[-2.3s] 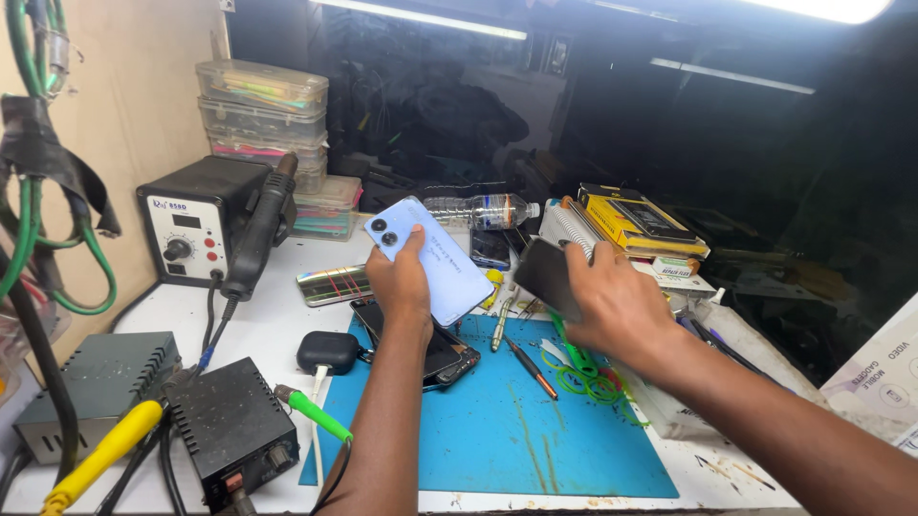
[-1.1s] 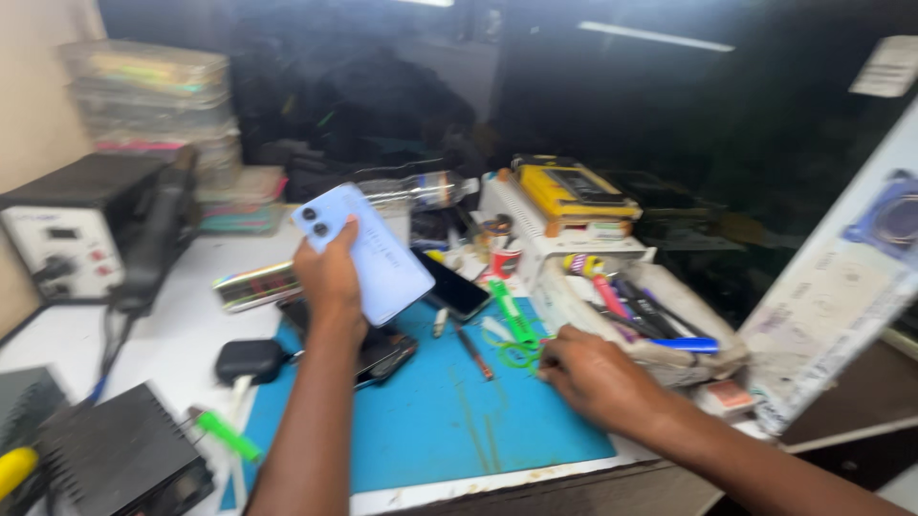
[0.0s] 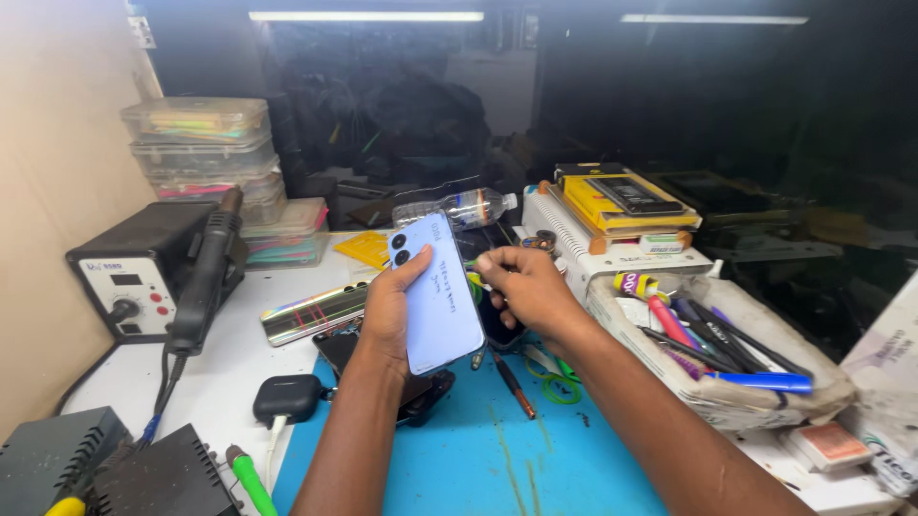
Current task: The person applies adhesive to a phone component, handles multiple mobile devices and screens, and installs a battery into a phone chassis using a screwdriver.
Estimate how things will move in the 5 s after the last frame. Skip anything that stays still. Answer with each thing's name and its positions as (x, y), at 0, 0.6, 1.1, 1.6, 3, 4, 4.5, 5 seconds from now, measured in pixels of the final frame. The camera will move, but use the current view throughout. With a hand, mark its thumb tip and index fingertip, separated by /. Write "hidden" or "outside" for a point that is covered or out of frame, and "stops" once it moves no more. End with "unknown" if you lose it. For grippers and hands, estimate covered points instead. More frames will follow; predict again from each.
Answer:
light blue smartphone: (435, 292) (455, 312) (442, 301) (427, 290) (436, 301) (448, 295) (414, 278) (442, 251)
green rubber band: (473, 275) (496, 286) hidden hidden hidden (553, 238) (477, 292) (486, 313)
left hand: (428, 250)/(448, 258) (466, 269)/(480, 281) (442, 257)/(459, 267) (422, 250)/(441, 257) (437, 258)/(452, 266) (447, 253)/(473, 251) (379, 237)/(399, 226) (412, 245)/(432, 229)
right hand: (478, 262)/(473, 278) (492, 271)/(483, 279) (471, 301)/(459, 300) (519, 268)/(525, 264) (495, 270)/(480, 277) (540, 240)/(534, 204) (449, 301)/(464, 265) (475, 290)/(452, 295)

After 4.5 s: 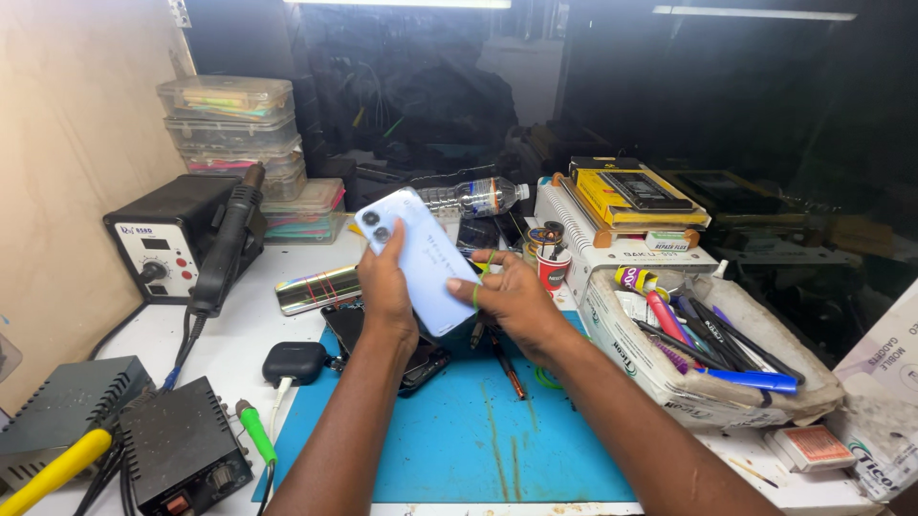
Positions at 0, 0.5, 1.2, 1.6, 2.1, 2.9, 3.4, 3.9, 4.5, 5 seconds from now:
light blue smartphone: (422, 262) (447, 237) (506, 241) (491, 241) (447, 251) (413, 253) (404, 248) (458, 230) (411, 216) (337, 254)
green rubber band: (480, 280) (486, 298) (557, 226) (508, 244) (462, 245) (421, 241) (415, 238) (417, 217) (419, 187) (345, 238)
left hand: (391, 221)/(411, 212) (419, 229)/(439, 216) (481, 246)/(479, 233) (472, 230)/(465, 219) (434, 235)/(430, 233) (387, 229)/(412, 223) (403, 220)/(417, 224) (470, 235)/(448, 185) (417, 216)/(413, 195) (292, 239)/(330, 210)
right hand: (452, 284)/(470, 253) (476, 275)/(456, 280) (516, 261)/(549, 196) (465, 300)/(483, 233) (475, 259)/(467, 255) (457, 300)/(458, 257) (465, 299)/(458, 283) (465, 297)/(463, 279) (454, 287)/(459, 270) (528, 261)/(487, 284)

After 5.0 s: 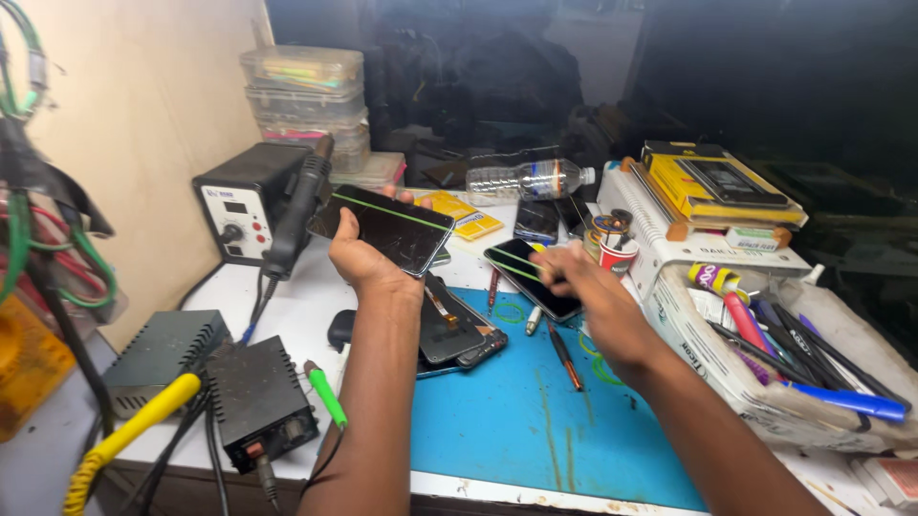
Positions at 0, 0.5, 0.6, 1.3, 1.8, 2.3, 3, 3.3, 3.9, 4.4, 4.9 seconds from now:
light blue smartphone: (384, 229) (428, 213) (441, 212) (589, 349) (580, 404) (659, 415) (630, 363) (547, 361) (541, 384) (563, 416) (543, 421)
green rubber band: (394, 214) (472, 220) (478, 217) (615, 341) hidden hidden hidden (537, 368) (541, 396) (583, 413) (549, 420)
left hand: (343, 212)/(380, 185) (367, 190)/(421, 152) (384, 187)/(443, 149) (585, 392)/(626, 331) (542, 455)/(615, 337) (581, 435)/(642, 336) (627, 352)/(644, 344) (436, 283)/(574, 298) (441, 311)/(570, 318) (457, 312)/(599, 316) (436, 337)/(553, 305)
right hand: (576, 249)/(531, 269) (801, 352)/(706, 357) (841, 372)/(705, 330) (720, 298)/(579, 351) (645, 350)/(614, 374) (796, 350)/(675, 423) (798, 435)/(678, 344) (667, 511)/(647, 498) (683, 513)/(661, 478) outside/(654, 477) outside/(620, 475)

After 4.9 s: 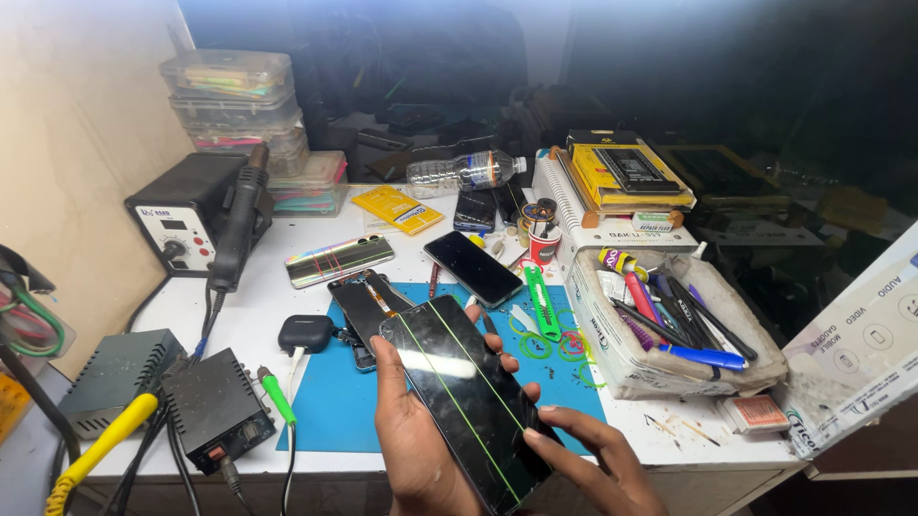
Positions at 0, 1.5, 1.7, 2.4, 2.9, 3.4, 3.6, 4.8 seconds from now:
light blue smartphone: (468, 403) (504, 381) (438, 415) (445, 401) (427, 413) (479, 441) (396, 443) (409, 370)
green rubber band: (468, 403) (511, 384) (467, 423) (448, 401) (421, 414) (471, 434) (392, 439) hidden
green rubber band: hidden hidden hidden (532, 347) (626, 394) (650, 424) (654, 423) hidden
left hand: (371, 343)/(471, 307) (420, 375)/(481, 343) (445, 375)/(462, 347) (418, 353)/(487, 360) (385, 387)/(483, 399) (488, 458)/(544, 440) (409, 439)/(466, 421) (435, 342)/(502, 352)
right hand: (533, 500)/(534, 439) (570, 431)/(553, 410) (534, 456)/(515, 440) (544, 343)/(547, 343) (792, 380)/(767, 356) (694, 433)/(629, 326) (675, 434)/(642, 365) (492, 413)/(506, 409)

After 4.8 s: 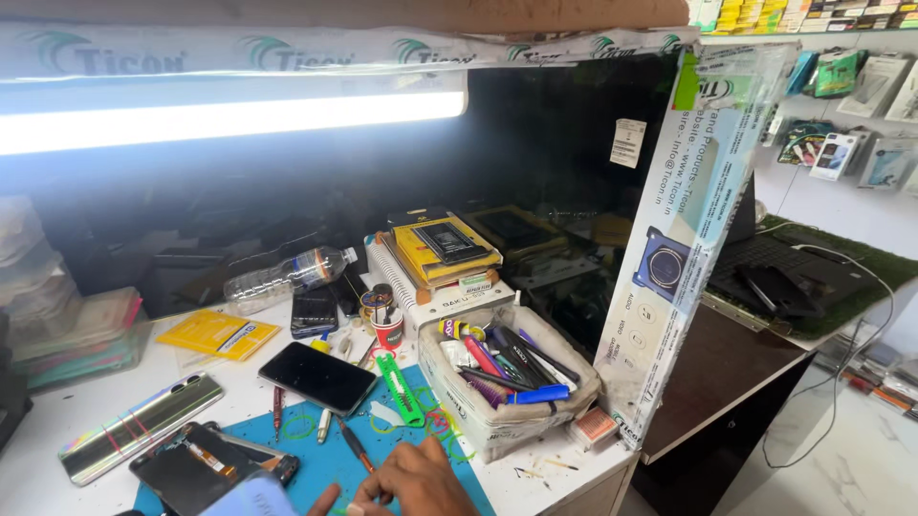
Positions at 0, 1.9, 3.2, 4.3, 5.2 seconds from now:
light blue smartphone: (251, 502) outside outside outside outside
left hand: (277, 458)/(358, 439) outside outside outside outside
right hand: (362, 508)/(378, 496) outside outside outside outside

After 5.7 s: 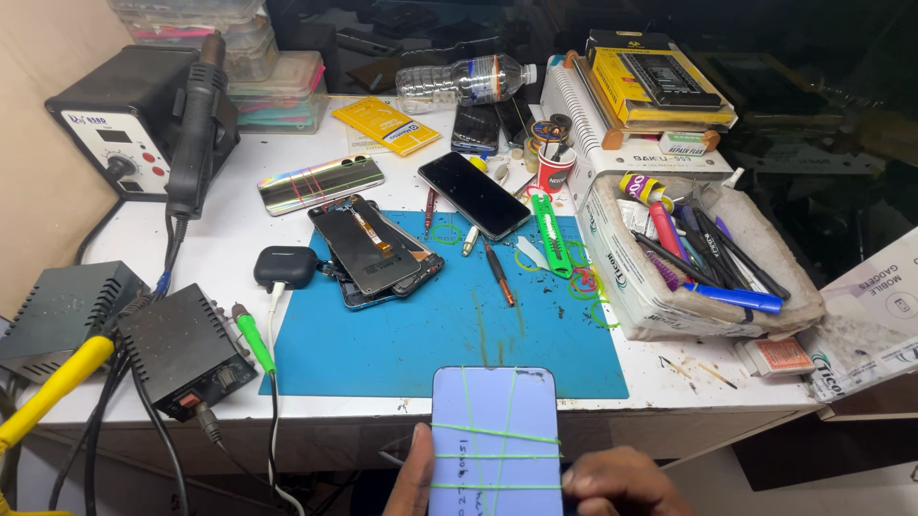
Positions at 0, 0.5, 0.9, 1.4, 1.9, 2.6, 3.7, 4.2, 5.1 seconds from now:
light blue smartphone: (495, 456) (498, 383) (462, 146) (455, 179) (517, 113) (434, 128) (384, 134) stops
green rubber band: (492, 409) (497, 390) (462, 146) (455, 179) hidden hidden hidden hidden hidden
green rubber band: (495, 451) (495, 326) (466, 96) (470, 141) (547, 111) hidden hidden hidden hidden
left hand: (422, 423)/(469, 420) (420, 310)/(525, 316) (421, 83)/(501, 93) (432, 111)/(495, 132) (277, 94)/(379, 107) (212, 131)/(297, 149) (269, 110)/(304, 128) (203, 118)/(295, 154) (215, 118)/(301, 156)
right hand: (584, 503)/(586, 490) (581, 366)/(579, 357) (523, 90)/(509, 67) (508, 122)/(511, 106) (574, 109)/(554, 123) (463, 125)/(449, 130) (385, 249)/(394, 213) (362, 299)/(397, 221) (386, 292)/(419, 207)

